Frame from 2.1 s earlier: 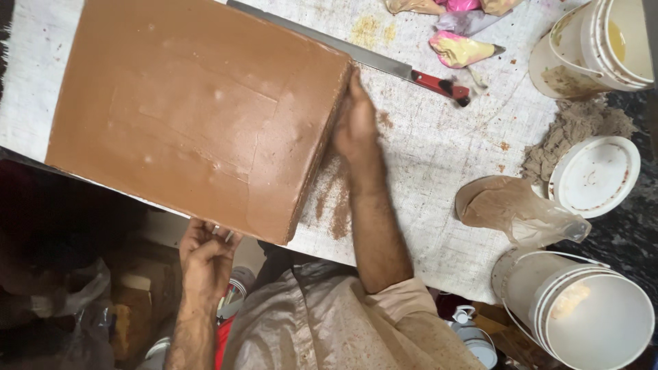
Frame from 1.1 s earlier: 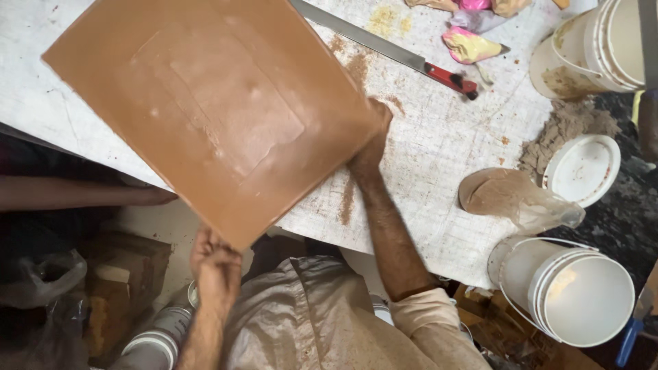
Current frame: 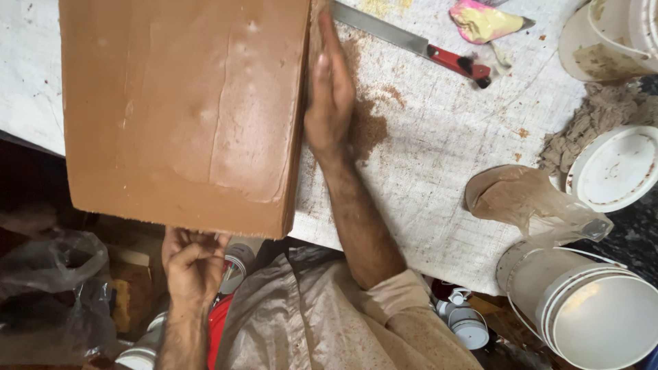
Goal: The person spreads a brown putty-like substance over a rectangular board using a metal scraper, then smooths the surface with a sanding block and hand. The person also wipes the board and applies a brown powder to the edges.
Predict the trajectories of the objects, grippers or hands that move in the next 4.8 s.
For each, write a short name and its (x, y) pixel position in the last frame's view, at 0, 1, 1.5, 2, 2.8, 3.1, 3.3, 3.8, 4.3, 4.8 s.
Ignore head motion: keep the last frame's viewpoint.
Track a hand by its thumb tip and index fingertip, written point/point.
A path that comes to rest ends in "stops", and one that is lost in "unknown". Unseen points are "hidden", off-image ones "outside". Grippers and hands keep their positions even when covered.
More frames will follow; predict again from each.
rectangular brown-coated slab: (185, 92) (181, 86) (181, 81) (186, 80) (181, 76) (195, 78) (203, 73) (177, 75) (209, 92) (178, 92)
pile of brown powder: (365, 128) (365, 128) (365, 128) (365, 128) (365, 128) (365, 128) (365, 128) (365, 128) (356, 129) (342, 151)
left hand: (209, 249)/(192, 207) (212, 235)/(192, 201) (210, 232)/(192, 200) (200, 224)/(182, 193) (222, 222)/(195, 181) (207, 224)/(191, 192) (201, 222)/(188, 187) (206, 226)/(186, 187) (178, 224)/(159, 195) (224, 253)/(196, 202)
right hand: (326, 62)/(327, 25) (421, 41)/(417, 20) (314, 78)/(309, 73) (331, 18)/(318, 11) (290, 181)/(329, 125) (340, 70)/(387, 28) (391, 41)/(392, 9) (296, 165)/(276, 152) (316, 151)/(364, 129) (329, 107)/(337, 92)

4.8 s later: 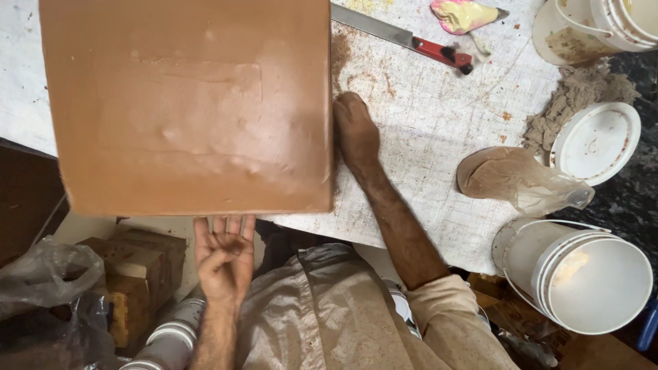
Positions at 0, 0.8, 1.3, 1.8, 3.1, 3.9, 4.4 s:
rectangular brown-coated slab: (190, 92) (285, 70) (298, 78) (307, 76) (204, 99) (104, 105) (104, 87)
black round turntable: hidden hidden hidden hidden hidden (193, 197) (228, 186)
left hand: (234, 250)/(205, 200) (241, 225)/(217, 176) (267, 211)/(225, 160) (247, 227)/(233, 188) (242, 207)/(207, 168) (254, 209)/(212, 167) (239, 190)/(210, 168)
right hand: (329, 110)/(337, 96) (373, 66)/(370, 30) (372, 219)/(377, 159) (386, 34)/(379, 21) (377, 157)/(370, 159) (411, 157)/(432, 124) (387, 177)/(410, 151)

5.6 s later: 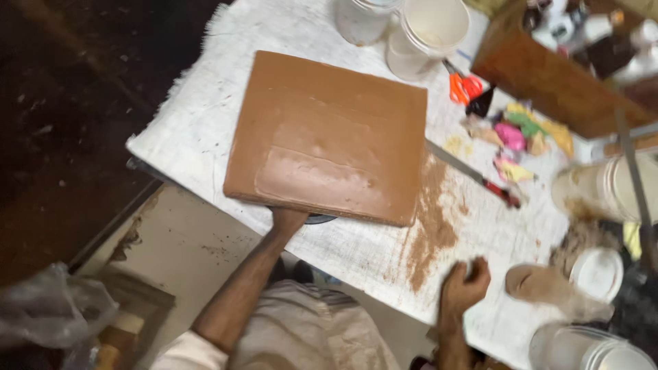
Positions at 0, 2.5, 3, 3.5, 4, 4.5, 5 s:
rectangular brown-coated slab: (329, 139) (346, 96) (346, 96) (346, 96) (346, 96) (367, 56) (337, 71)
black round turntable: (314, 217) hidden (347, 165) (347, 165) (347, 165) (321, 168) hidden
right hand: (460, 264)/(479, 259) outside outside (398, 369)/(411, 359) outside (413, 224)/(460, 229) (443, 176)/(480, 178)

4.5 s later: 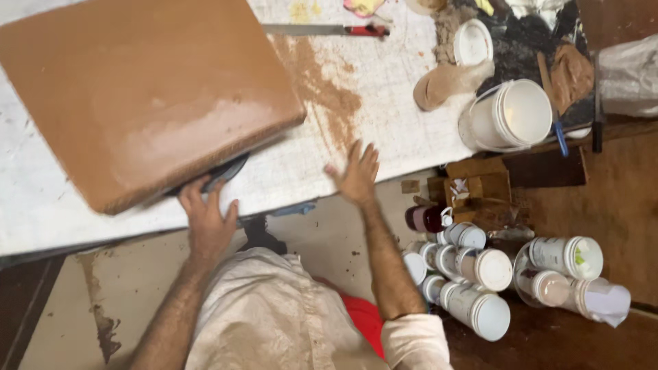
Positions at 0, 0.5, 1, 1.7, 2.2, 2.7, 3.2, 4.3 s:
rectangular brown-coated slab: (149, 92) (140, 99) (169, 118) (133, 125) (111, 106) (96, 99) (166, 76) (166, 76)
black round turntable: (218, 173) hidden hidden hidden (154, 204) (139, 187) (170, 176) (170, 176)
long knife with red handle: (306, 30) (306, 30) (303, 29) (309, 75) (302, 45) stops
clear plastic bag of brown powder: (450, 84) (450, 84) (450, 84) (450, 84) (450, 84) (450, 84) (450, 84) (445, 62)
pile of brown powder: (329, 98) (329, 98) (329, 98) (329, 98) (329, 98) (291, 85) (291, 75) (316, 79)
left hand: (237, 203)/(224, 182) (219, 160)/(201, 154) (192, 145)/(172, 149) (162, 136)/(129, 139) (214, 180)/(178, 177) (205, 176)/(178, 173) (270, 177)/(255, 165) (444, 73)/(444, 58)
right hand: (325, 167)/(361, 142) (318, 109)/(348, 84) (328, 54)/(325, 46) (348, 70)/(338, 72) (244, 169)/(236, 137) (283, 135)/(307, 99) (289, 98)/(306, 59) (441, 77)/(437, 65)

